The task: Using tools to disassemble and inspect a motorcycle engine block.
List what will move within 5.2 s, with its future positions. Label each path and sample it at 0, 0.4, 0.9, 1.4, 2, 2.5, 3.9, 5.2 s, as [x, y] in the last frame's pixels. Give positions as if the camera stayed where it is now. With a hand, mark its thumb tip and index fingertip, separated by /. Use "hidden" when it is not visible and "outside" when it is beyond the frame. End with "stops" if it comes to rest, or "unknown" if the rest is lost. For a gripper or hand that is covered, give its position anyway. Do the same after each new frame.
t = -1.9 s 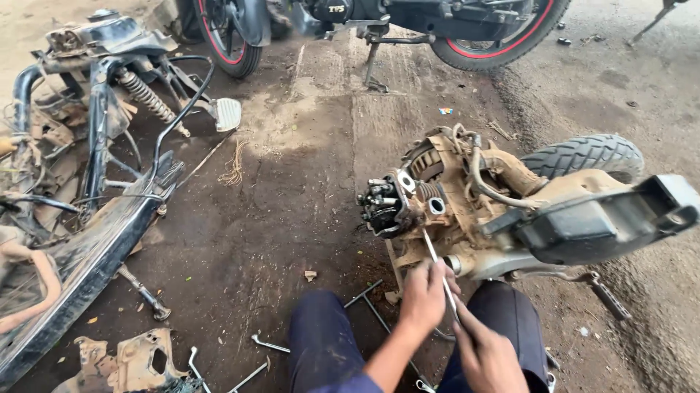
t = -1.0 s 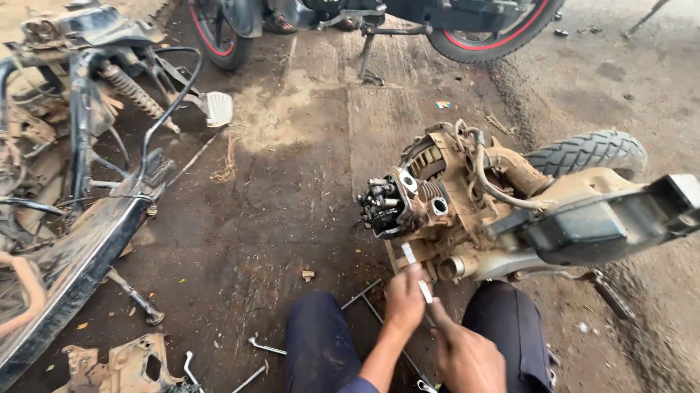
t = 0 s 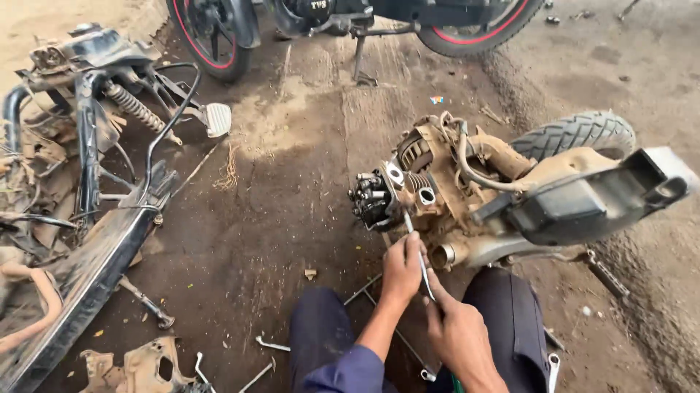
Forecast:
long green-handled screwdriver: [429, 290] [426, 285] [422, 293] [419, 289] [420, 288] [417, 282] [426, 298] [425, 286]
left hand: [410, 238]/[418, 252] [412, 234]/[415, 252] [407, 245]/[406, 264] [406, 240]/[411, 259] [407, 241]/[413, 262] [405, 239]/[414, 264] [413, 251]/[420, 274] [412, 237]/[419, 259]
right hand: [426, 303]/[428, 270] [423, 300]/[425, 273] [421, 308]/[419, 281] [420, 303]/[419, 278] [422, 301]/[422, 275] [419, 302]/[420, 275] [430, 307]/[432, 286] [424, 289]/[426, 271]

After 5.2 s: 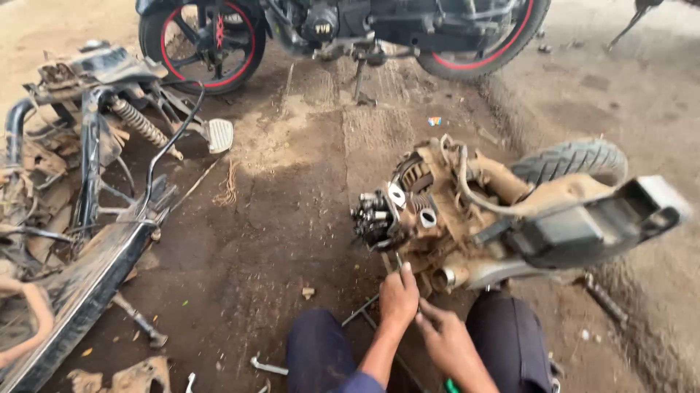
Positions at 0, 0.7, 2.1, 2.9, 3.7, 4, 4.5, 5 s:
long green-handled screwdriver: [419, 312] [418, 308] [415, 304] [413, 296] [414, 315] [403, 318] [407, 309] [414, 309]
left hand: [406, 262]/[412, 284] [405, 259]/[403, 280] [405, 262]/[411, 289] [400, 261]/[407, 286] [397, 262]/[399, 288] [380, 273]/[400, 299] [395, 285]/[407, 293] [383, 293]/[399, 309]
right hand: [418, 315]/[419, 297] [416, 314]/[411, 302] [417, 325]/[418, 301] [416, 329]/[413, 291] [415, 328]/[413, 298] [410, 330]/[404, 307] [409, 318]/[408, 295] [415, 317]/[417, 297]

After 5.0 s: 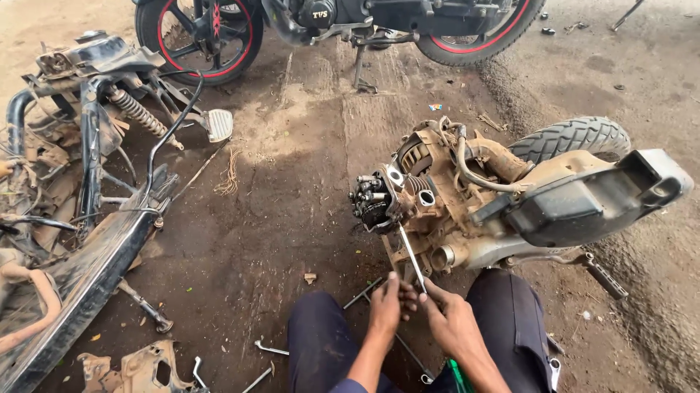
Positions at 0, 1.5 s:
left hand: [393, 274]/[409, 291] [386, 310]/[396, 323]

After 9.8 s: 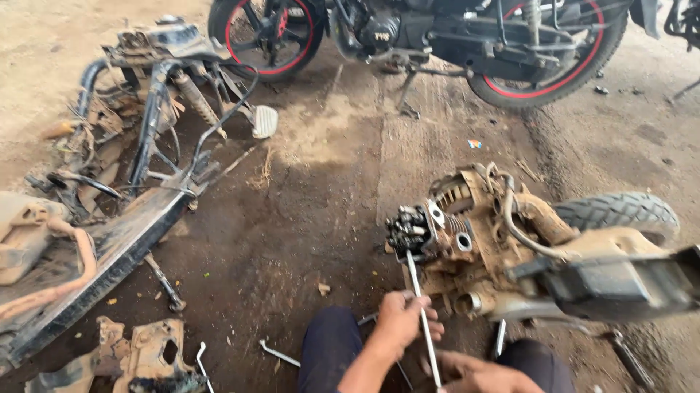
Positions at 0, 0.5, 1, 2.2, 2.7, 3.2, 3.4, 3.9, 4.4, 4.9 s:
T-handle socket wrench: [427, 327] [427, 334] [431, 335] [433, 337] [434, 346] [436, 378] [441, 379] outside [465, 347] [460, 344]
small bolt: hidden hidden hidden hidden hidden hidden [421, 267] [398, 281] hidden hidden
left hand: [424, 296]/[429, 302] [420, 290]/[428, 294] [425, 291]/[433, 298] [428, 291]/[429, 292] [429, 275]/[419, 268] [426, 266]/[417, 263] [425, 263]/[422, 266] [410, 277]/[411, 280] outside outside
right hand: [436, 392]/[422, 377] outside/[428, 378] [446, 391]/[428, 374] outside/[431, 390] outside outside outside outside outside/[464, 379] [466, 387]/[461, 369]

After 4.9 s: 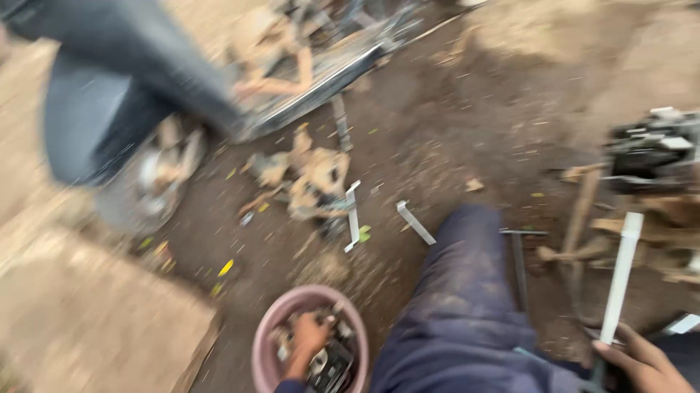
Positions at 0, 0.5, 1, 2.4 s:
T-handle socket wrench: [614, 306] [621, 294] [637, 291] [629, 298]
left hand: [328, 323]/[325, 320] [562, 232]/[567, 239] [660, 255]/[654, 257] [658, 250]/[648, 258]
right hand: [596, 342]/[597, 327] [613, 322]/[590, 310] [635, 316]/[597, 303] [613, 335]/[610, 334]

